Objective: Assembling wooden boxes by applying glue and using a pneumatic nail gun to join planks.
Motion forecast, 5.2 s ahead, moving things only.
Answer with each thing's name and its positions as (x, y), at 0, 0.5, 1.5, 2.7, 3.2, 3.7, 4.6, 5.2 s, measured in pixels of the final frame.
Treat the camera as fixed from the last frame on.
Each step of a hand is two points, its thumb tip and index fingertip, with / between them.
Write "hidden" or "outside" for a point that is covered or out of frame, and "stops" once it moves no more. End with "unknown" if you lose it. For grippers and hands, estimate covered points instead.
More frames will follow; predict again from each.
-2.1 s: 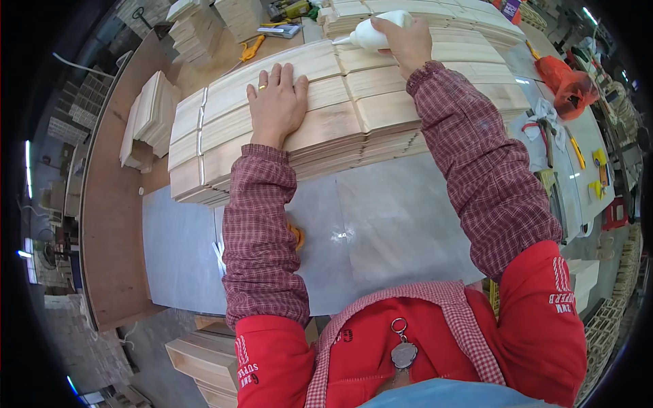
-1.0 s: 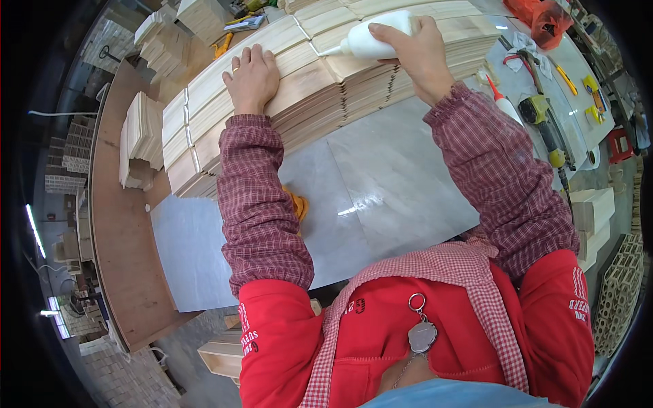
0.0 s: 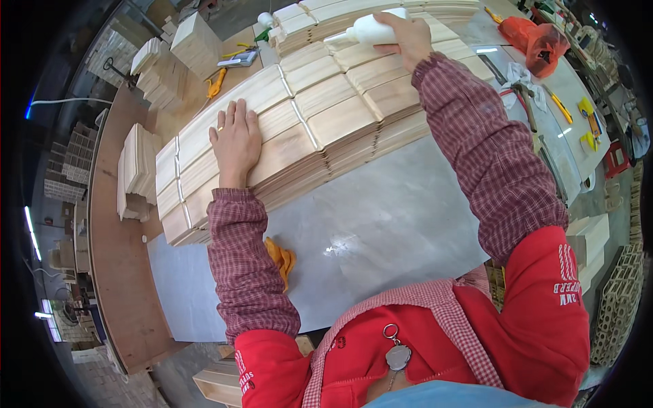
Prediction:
white glue bottle with white nozzle: (377, 28) (371, 28) (418, 91) (521, 108) (508, 117) stops
grooved wooden strip that folds into a box frame: (296, 145) (296, 145) (296, 145) (296, 145) (296, 145) (303, 127) (301, 115) (298, 125)
right hand: (379, 7)/(387, 14) (366, 17)/(377, 17) (411, 69)/(418, 63) (527, 94)/(521, 100) (519, 91)/(517, 87) (430, 82)/(420, 100) (436, 81)/(429, 92) (436, 82)/(428, 90)

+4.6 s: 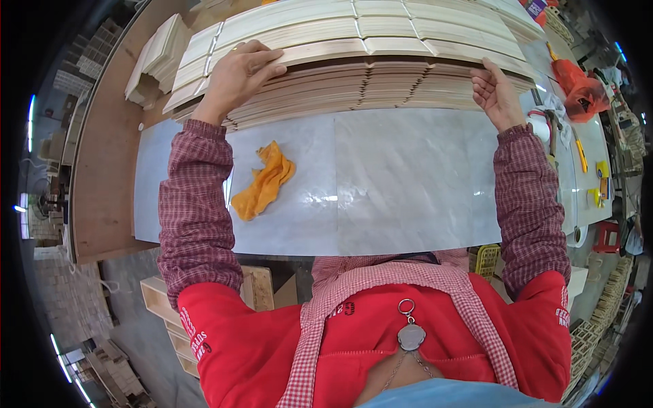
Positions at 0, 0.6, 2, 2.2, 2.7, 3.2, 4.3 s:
grooved wooden strip that folds into a box frame: (347, 47) (340, 55) (342, 70) (376, 134) (403, 189) (391, 189) (421, 169)
left hand: (282, 71)/(277, 59) (255, 96)/(243, 85) (187, 123)/(202, 112) (213, 165)/(223, 156) (258, 204)/(257, 199) (274, 203)/(268, 196) (344, 208)/(332, 173)
right hand: (484, 63)/(474, 71) (483, 65)/(474, 70) (508, 98)/(504, 95) (521, 154)/(516, 146) (499, 192)/(496, 183) (487, 173)/(490, 135) (427, 202)/(416, 162)

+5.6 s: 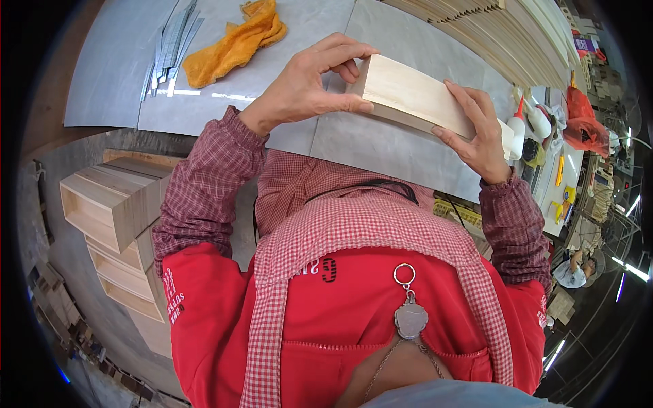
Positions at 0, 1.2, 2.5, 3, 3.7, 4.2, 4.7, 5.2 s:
grooved wooden strip that folds into a box frame: (423, 99) (434, 109) (420, 96) (412, 98) (413, 104) (398, 99) (438, 103) (421, 98)
yellow pneumatic nail gun: (533, 158) (526, 162) (500, 71) (497, 65) (508, 89) (488, 109) (560, 137) (539, 168)
left hand: (368, 108)/(378, 59) (357, 70)/(352, 69) (379, 81)/(371, 83) (379, 79)/(373, 83) (377, 79)/(372, 82) (372, 78)/(368, 82) (366, 70)/(359, 72) (348, 51)/(344, 53)
right hand: (435, 128)/(446, 83) (523, 183)/(535, 176) (487, 120)/(492, 106) (485, 116)/(489, 97) (497, 143)/(501, 108) (482, 172)/(483, 123) (545, 162)/(549, 167) (527, 183)/(536, 185)

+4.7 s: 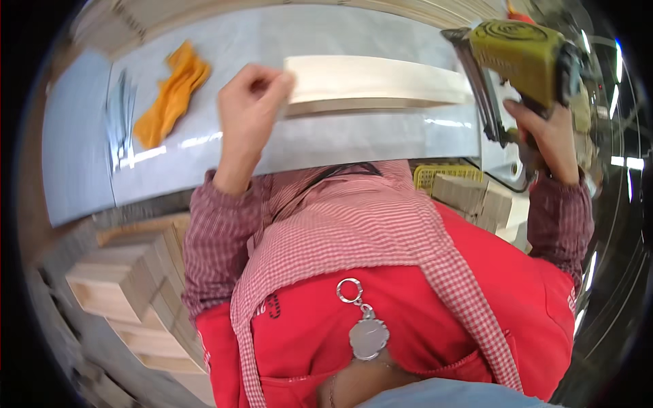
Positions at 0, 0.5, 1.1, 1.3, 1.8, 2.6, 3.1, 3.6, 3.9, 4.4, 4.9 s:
white glue bottle with red nozzle: (475, 89) (475, 89) (475, 89) (475, 89) (475, 89) (511, 109) (422, 77) (386, 74) (384, 69) (384, 34) (399, 33)
grooved wooden strip that folds into a box frame: (375, 84) (365, 84) (351, 63) (351, 66) (365, 85) (347, 84) stops
yellow pneumatic nail gun: (517, 73) (512, 111) (502, 105) (503, 112) stops
left hand: (289, 80)/(284, 84) (262, 70)/(261, 72) (257, 21)/(256, 31) (254, 36)/(253, 45) (265, 118)/(266, 105) (227, 123)/(224, 121) (230, 124)/(227, 125) (237, 122)/(232, 129) stops
right hand: (510, 106)/(517, 109) (505, 130)/(515, 129) (502, 104)/(509, 97) (477, 57)/(447, 55) (460, 105)/(444, 107) (522, 121)/(521, 110) (453, 68)/(432, 61) (410, 60)/(398, 48) (408, 56)/(398, 44) (402, 19)/(398, 15) (418, 20)/(414, 15)

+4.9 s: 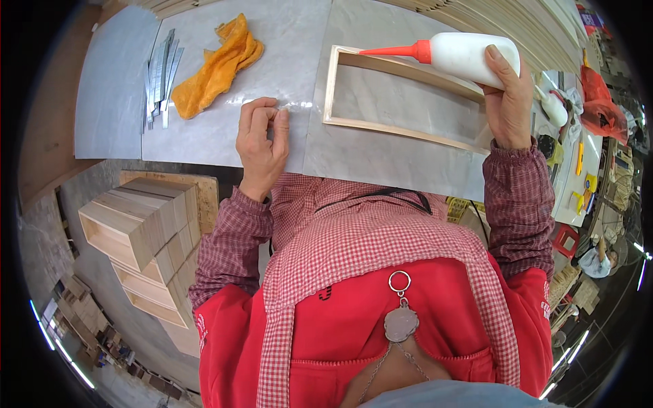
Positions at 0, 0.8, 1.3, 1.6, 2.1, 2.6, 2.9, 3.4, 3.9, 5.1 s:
white glue bottle with red nozzle: (468, 57) (540, 123) (546, 137) (543, 155) (534, 175) (456, 125) (470, 132) (520, 172) (531, 182) (545, 152)
left hand: (284, 113)/(279, 118) (273, 110)/(269, 111) (271, 108)/(265, 110) (272, 106)/(265, 107) (272, 106)/(268, 104) (284, 109)/(281, 107) (286, 109)/(283, 107) (279, 108)/(275, 104) (269, 105)/(265, 101) (264, 96)/(260, 92)
right hand: (492, 51)/(488, 41) (551, 122)/(549, 112) (555, 138)/(554, 130) (551, 156)/(550, 145) (542, 177)/(542, 164) (479, 121)/(482, 93) (493, 129)/(495, 98) (534, 173)/(538, 156) (540, 185)/(544, 175) (533, 257)/(532, 273)

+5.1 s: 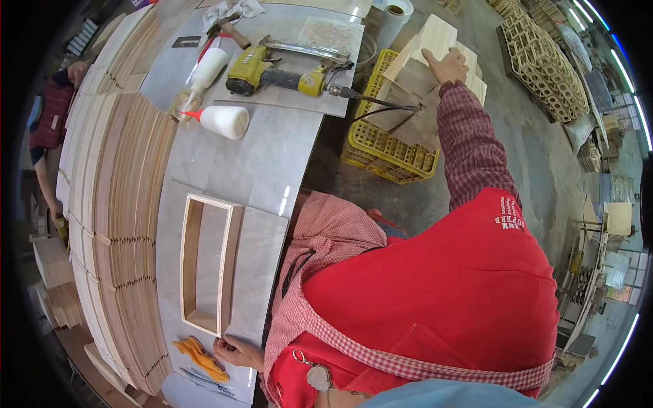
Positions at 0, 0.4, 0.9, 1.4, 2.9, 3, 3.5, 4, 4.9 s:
flat rectangular wooden panel: (437, 41) (427, 40) (239, 284) (192, 258) (203, 239) (201, 238) (198, 235) (207, 257) (205, 242)
left hand: (223, 337)/(222, 337) (224, 344)/(221, 344) (272, 298)/(223, 262) (226, 268)/(188, 236) (230, 269)/(200, 232) (231, 270)/(202, 234) (199, 285)/(172, 275) (196, 339)/(201, 337) (238, 247)/(194, 220)
right hand: (421, 48)/(447, 45) (417, 52)/(441, 53) (298, 256)/(257, 262) (256, 197)/(242, 191) (241, 200)/(231, 198) (237, 200)/(229, 195) (236, 211)/(233, 208) (233, 208)/(228, 205) (237, 203)/(238, 202)

